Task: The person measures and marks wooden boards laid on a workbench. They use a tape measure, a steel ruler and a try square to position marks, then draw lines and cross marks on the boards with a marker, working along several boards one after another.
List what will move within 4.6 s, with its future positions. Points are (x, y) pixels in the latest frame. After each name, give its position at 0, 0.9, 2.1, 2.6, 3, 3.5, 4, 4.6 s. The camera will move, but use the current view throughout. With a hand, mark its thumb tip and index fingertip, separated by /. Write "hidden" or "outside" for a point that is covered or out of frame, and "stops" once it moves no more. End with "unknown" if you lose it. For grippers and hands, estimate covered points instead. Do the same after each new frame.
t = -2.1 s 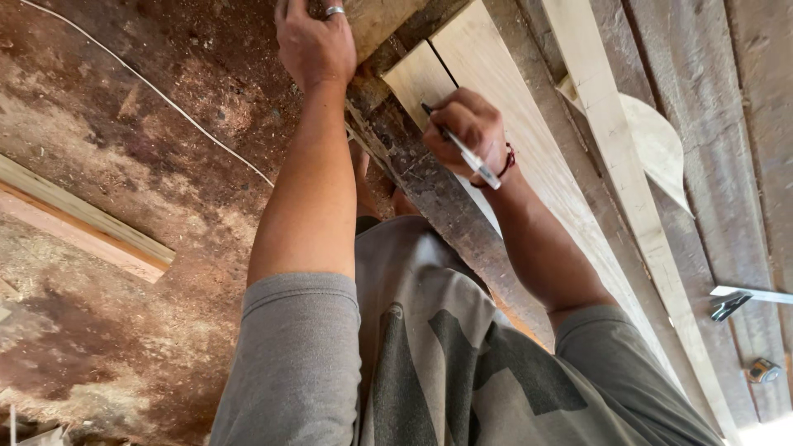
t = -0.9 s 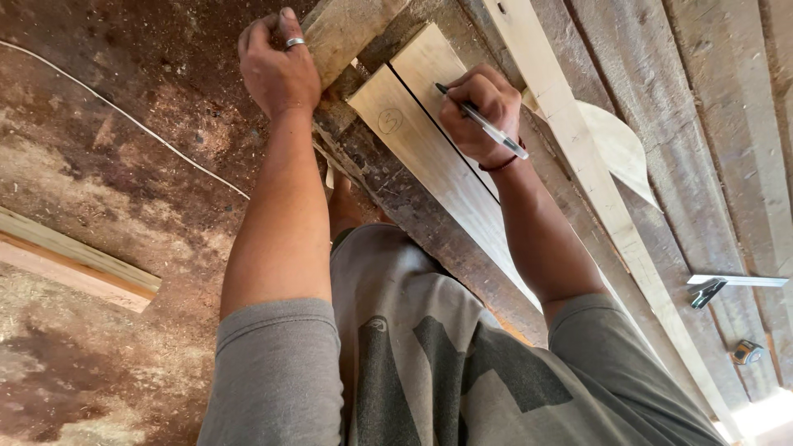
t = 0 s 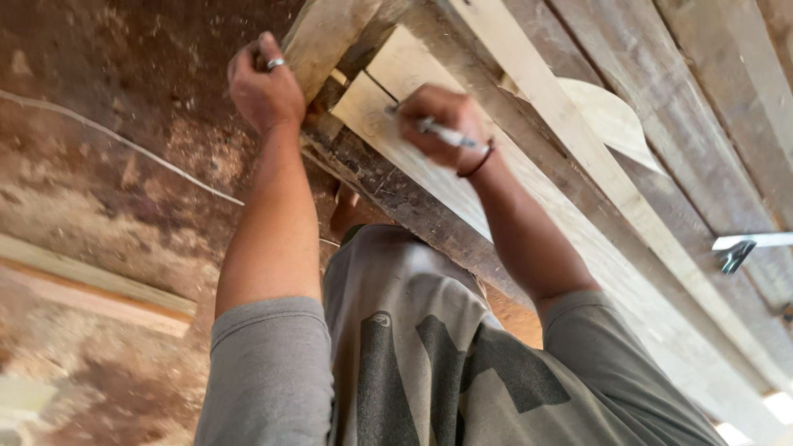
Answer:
white marker pen with black tip: (440, 131) (493, 395) outside outside (682, 433) outside (743, 438) (738, 437)
combination square with steel ruler: (748, 244) (748, 244) (762, 445) (745, 431) (741, 401) (733, 403) (730, 409) (732, 415)
left hand: (264, 31)/(261, 40) (644, 199)/(662, 175) (788, 437)/(786, 436) (736, 439)/(763, 431) (739, 392)/(758, 394) (743, 390)/(750, 391) (747, 395)/(750, 394) (750, 400)/(757, 401)
right hand: (402, 120)/(407, 123) (504, 381)/(506, 377) outside outside/(699, 442) (688, 434)/(686, 420) outside (745, 431)/(761, 430) (742, 430)/(759, 430)

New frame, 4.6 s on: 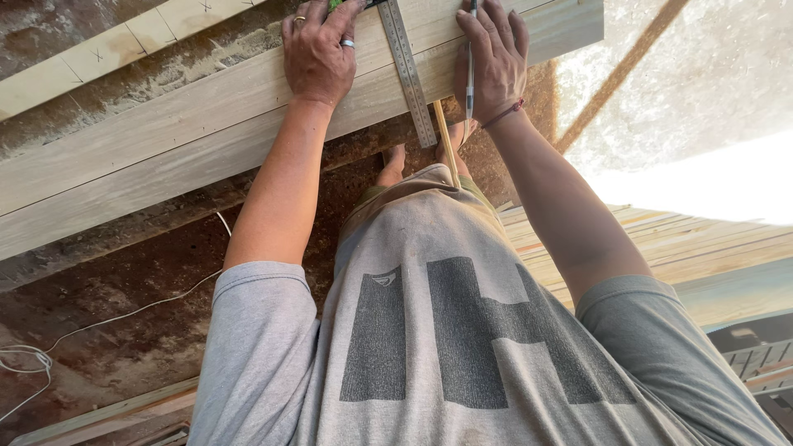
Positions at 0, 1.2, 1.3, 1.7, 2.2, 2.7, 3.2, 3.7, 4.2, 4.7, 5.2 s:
white marker pen with black tip: (471, 64) (447, 39) (437, 36) (466, 133) outside (501, 172) (479, 168) (466, 172) (441, 160) (400, 82) (370, 49)
combination square with steel ruler: (403, 59) (405, 59) (406, 60) (404, 57) (407, 53) (402, 51) (317, 81) (340, 80) (344, 79) stops
left hand: (350, 17)/(360, 1) (350, 22)/(360, 7) (350, 23)/(360, 7) (347, 30)/(360, 8) (350, 27)/(365, 6) (339, 21)/(352, 9) (260, 46)/(271, 35) (284, 46)/(295, 27) (285, 49)/(298, 26) (289, 48)/(300, 26) (293, 45)/(301, 24)
right hand: (468, 45)/(464, 12) (434, 33)/(429, 15) (424, 31)/(422, 17) (444, 117)/(439, 117) (418, 5)/(417, 4) (476, 163)/(471, 156) (459, 160)/(453, 152) (445, 166)/(438, 156) (421, 155)/(414, 137) (389, 79)/(384, 62) (360, 49)/(352, 33)

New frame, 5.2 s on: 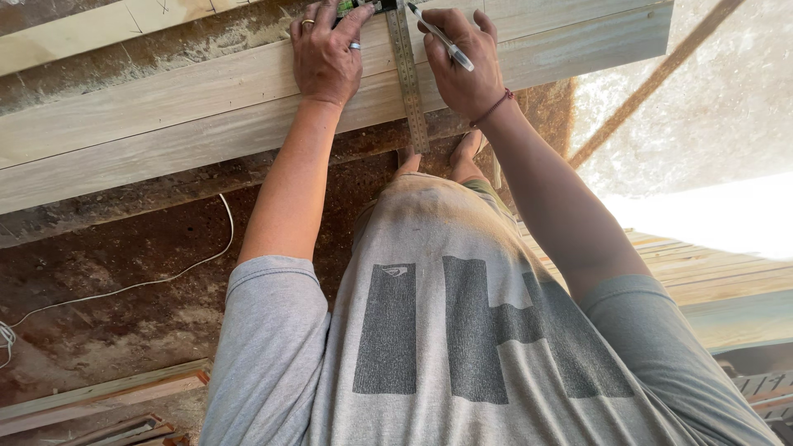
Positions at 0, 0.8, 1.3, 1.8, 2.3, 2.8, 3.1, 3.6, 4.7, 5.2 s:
white marker pen with black tip: (441, 38) (440, 38) (461, 155) (514, 129) (509, 91) (493, 84) (490, 89) (497, 91) (427, 104) (419, 99)
combination square with steel ruler: (404, 64) (397, 62) (393, 58) (413, 52) (444, 54) (443, 56) (441, 57) (442, 57) (370, 74) (375, 74)
left hand: (356, 26)/(369, 7) (344, 39)/(363, 15) (342, 39)/(361, 20) (373, 11)/(385, 1) (393, 16)/outside (390, 20)/outside (387, 21)/(409, 2) (391, 20)/(408, 1) (315, 37)/(329, 20) (315, 40)/(334, 22)
right hand: (432, 36)/(426, 20) (427, 52)/(434, 81) (440, 145)/(433, 142) (495, 119)/(493, 109) (489, 78)/(490, 67) (477, 72)/(475, 60) (475, 77)/(473, 69) (482, 77)/(478, 73) (408, 95)/(403, 82) (401, 90)/(395, 79)

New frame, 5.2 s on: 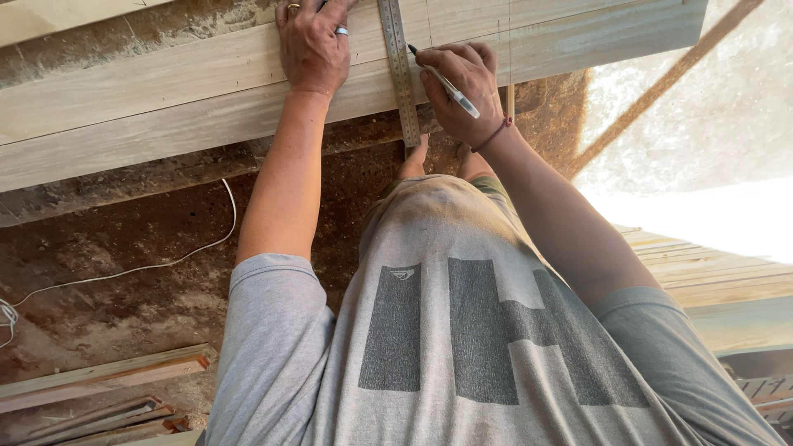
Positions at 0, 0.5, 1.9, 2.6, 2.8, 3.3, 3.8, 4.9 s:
white marker pen with black tip: (445, 83) (446, 81) (447, 73) (411, 112) (405, 104) (395, 104) (396, 105) (424, 103)
combination square with steel ruler: (396, 56) (399, 55) (388, 50) (352, 54) (352, 58) (355, 63) (356, 65) (309, 67)
left hand: (334, 17)/outside (335, 18)/outside (332, 12)/(346, 2) (298, 24)/(311, 11) (295, 29)/(313, 6) (292, 29)/(312, 3) (287, 29)/(311, 4) (247, 22)/(262, 10)
right hand: (426, 73)/(421, 60) (427, 73)/(421, 66) (423, 68)/(420, 66) (395, 98)/(390, 81) (388, 92)/(382, 76) (379, 94)/(372, 74) (377, 92)/(370, 80) (408, 92)/(400, 76)

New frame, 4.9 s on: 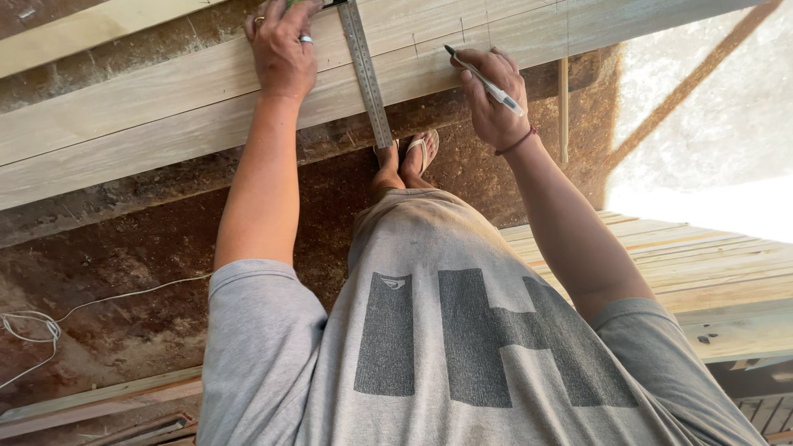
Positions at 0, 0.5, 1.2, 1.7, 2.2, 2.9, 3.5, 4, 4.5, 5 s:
white marker pen with black tip: (484, 82) (482, 81) (493, 81) (498, 80) (407, 108) (371, 101) (377, 110) (396, 104) stops
combination square with steel ruler: (361, 59) (313, 70) (335, 71) (340, 70) (343, 70) (343, 73) (343, 72) (317, 77) stops
left hand: (303, 17)/(318, 5) (257, 32)/(268, 21) (273, 44)/(288, 18) (284, 48)/(296, 22) (282, 49)/(295, 29) (280, 54)/(298, 27) (281, 53)/(298, 26) (255, 40)/(269, 33) (253, 46)/(266, 30) (254, 42)/(262, 25)
right hand: (468, 71)/(460, 55) (464, 70)/(459, 54) (475, 68)/(471, 51) (483, 66)/(479, 48) (394, 95)/(383, 82) (354, 90)/(345, 74) (361, 100)/(354, 92) (378, 92)/(370, 78) stops

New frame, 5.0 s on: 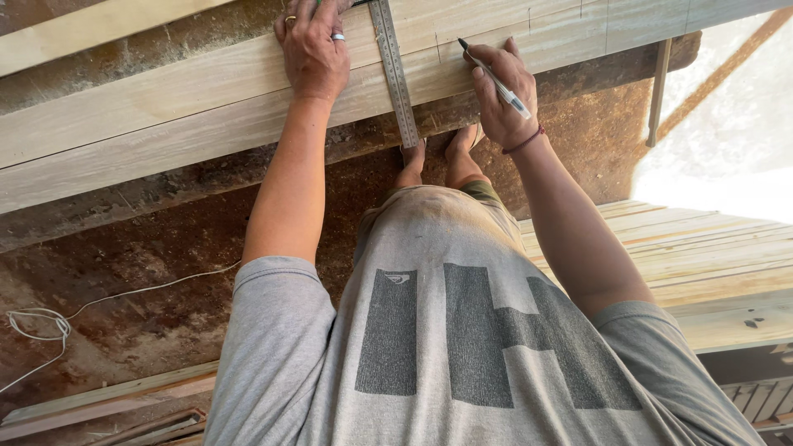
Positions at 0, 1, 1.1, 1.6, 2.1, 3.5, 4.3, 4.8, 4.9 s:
white marker pen with black tip: (496, 81) (440, 80) (446, 84) (442, 87) (481, 89) (367, 113) stops
combination square with steel ruler: (390, 59) (394, 58) (393, 58) (392, 58) (340, 65) (329, 74) (331, 74) (328, 68) (325, 65)
left hand: (332, 18)/outside (330, 30)/(349, 5) (333, 25)/(349, 7) (334, 27)/(347, 6) (282, 29)/(298, 22) (272, 40)/(286, 27) (271, 44)/(288, 27) (271, 37)/(287, 23) (269, 36)/(285, 21)
right hand: (478, 68)/(472, 50) (425, 69)/(415, 62) (426, 71)/(417, 68) (428, 79)/(420, 77) (463, 75)/(453, 64) (352, 103)/(343, 88) (350, 104)/(343, 95) (351, 104)/(345, 101) (353, 108)/(347, 101)

